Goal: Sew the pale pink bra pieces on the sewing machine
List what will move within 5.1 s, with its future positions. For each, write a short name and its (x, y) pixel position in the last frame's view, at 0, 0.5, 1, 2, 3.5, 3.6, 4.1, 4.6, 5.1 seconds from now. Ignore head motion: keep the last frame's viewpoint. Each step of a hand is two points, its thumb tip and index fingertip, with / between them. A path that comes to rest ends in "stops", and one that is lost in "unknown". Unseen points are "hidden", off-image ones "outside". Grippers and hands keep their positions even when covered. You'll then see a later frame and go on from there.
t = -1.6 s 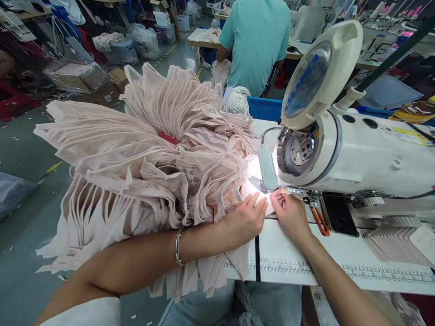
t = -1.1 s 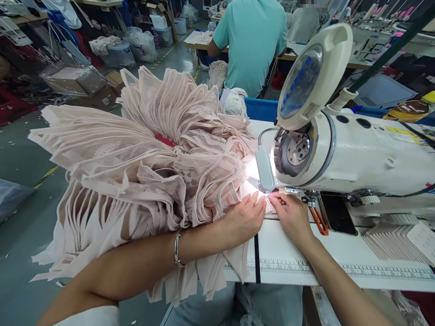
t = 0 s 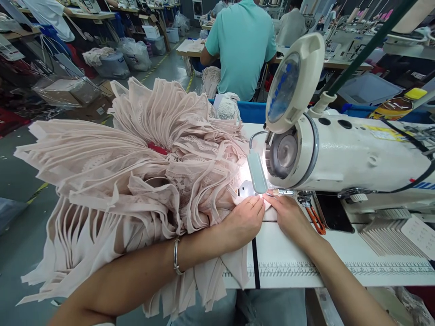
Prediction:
pale pink bra band piece: (266, 204) (266, 202) (265, 202) (261, 209) stops
left hand: (257, 212)/(263, 206) (257, 209)/(262, 203) (256, 208)/(261, 202) (248, 199)/(249, 204) (253, 204)/(251, 209) (250, 203)/(250, 208) (246, 203)/(253, 204) (251, 203)/(253, 201) (257, 202)/(257, 190)
right hand: (281, 206)/(260, 195) (279, 204)/(260, 194) (276, 204)/(261, 197) (277, 205)/(260, 200) (275, 209)/(262, 213) (275, 209)/(261, 213) (277, 208)/(261, 207) (276, 206)/(260, 200) (279, 205)/(259, 194)

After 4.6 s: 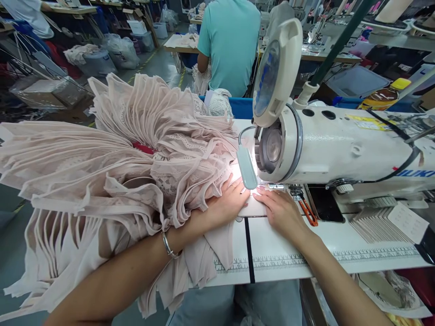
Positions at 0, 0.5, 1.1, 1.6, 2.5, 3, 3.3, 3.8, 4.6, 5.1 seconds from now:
left hand: (245, 199)/(247, 197) (251, 198)/(250, 186) (241, 192)/(241, 198) (248, 191)/(249, 189) (248, 190)/(248, 188) (247, 191)/(248, 186) (247, 191)/(247, 187) (232, 164)/(232, 163) (232, 215)/(241, 213) (233, 197)/(236, 205)
right hand: (269, 200)/(254, 196) (272, 200)/(253, 190) (269, 195)/(258, 186) (271, 197)/(258, 190) (268, 199)/(256, 187) (268, 198)/(255, 187) (268, 198)/(254, 188) (272, 195)/(262, 191) (269, 218)/(264, 212) (411, 220)/(403, 226)

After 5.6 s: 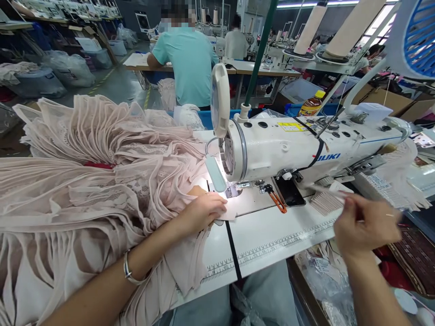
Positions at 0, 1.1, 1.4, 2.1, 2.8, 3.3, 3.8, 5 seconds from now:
pale pink bra band piece: (229, 209) (228, 209) (234, 206) (232, 204) (235, 204) (238, 205) stops
left hand: (218, 212)/(225, 212) (204, 210)/(219, 198) (222, 210)/(228, 204) (220, 206)/(228, 201) (228, 215)/(233, 207) (232, 213)/(235, 208) (233, 211)/(236, 202) (229, 207)/(235, 199)
right hand: (340, 195)/(338, 194) (245, 204)/(243, 209) (243, 202)/(242, 207) (237, 196)/(239, 201) (237, 197)/(235, 201) (246, 202)/(230, 197) (252, 200)/(232, 194) (246, 199)/(231, 195)

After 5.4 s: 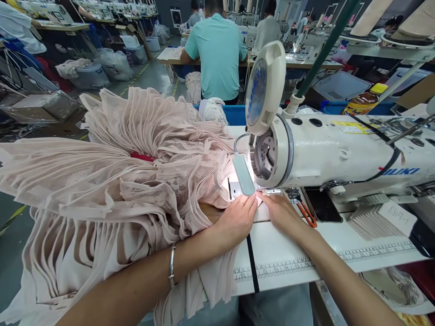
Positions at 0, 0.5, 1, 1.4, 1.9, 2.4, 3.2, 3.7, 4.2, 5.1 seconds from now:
left hand: (249, 210)/(255, 202) (240, 203)/(241, 207) unknown
right hand: (269, 203)/(252, 196) (271, 206)/(252, 201) (273, 203)/(257, 200) (271, 204)/(257, 209) (268, 208)/(254, 212) (268, 208)/(253, 211) (268, 205)/(253, 199) (272, 204)/(254, 194) (269, 200)/(259, 193) (270, 203)/(255, 194)

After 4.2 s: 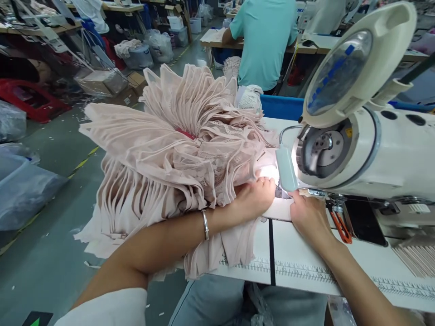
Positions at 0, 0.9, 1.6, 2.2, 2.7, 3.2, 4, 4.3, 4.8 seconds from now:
pale pink bra band piece: hidden hidden hidden hidden hidden (240, 227) (263, 202) (270, 202) (281, 210)
left hand: (268, 193)/(265, 196) (275, 191)/(275, 189) (275, 193)/(279, 181) (274, 190)/(271, 181) (254, 189)/(256, 190) (234, 229)/(231, 229) (252, 210)/(261, 204) (258, 201)/(265, 198) (269, 222)/(282, 215)
right hand: (297, 201)/(286, 193) (298, 205)/(282, 192) (289, 201)/(281, 192) (291, 202)/(283, 194) (294, 200)/(289, 196) (241, 233)/(245, 228) (428, 251)/(427, 251) outside (328, 226)/(312, 216)

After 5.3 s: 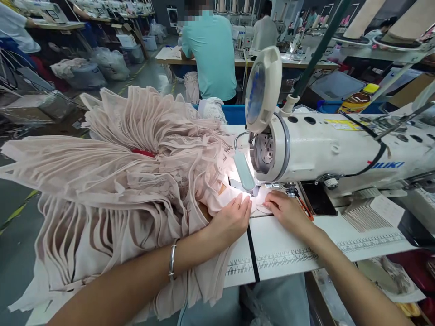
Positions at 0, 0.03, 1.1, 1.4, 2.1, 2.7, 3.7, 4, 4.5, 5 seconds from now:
left hand: (241, 213)/(252, 203) (241, 213)/(252, 203) (248, 216)/(255, 203) (245, 209)/(250, 205) (254, 213)/(258, 202) (253, 211)/(258, 199) (250, 205)/(256, 194) (248, 205)/(254, 196) (239, 197)/(240, 202) (247, 200)/(246, 202)
right hand: (265, 201)/(267, 209) (265, 202)/(267, 209) (259, 196)/(260, 202) (259, 204)/(253, 201) (263, 199)/(252, 193) (263, 197)/(255, 198) (263, 196)/(254, 197) (265, 197)/(254, 194) (268, 201)/(252, 197) (272, 198)/(257, 197)

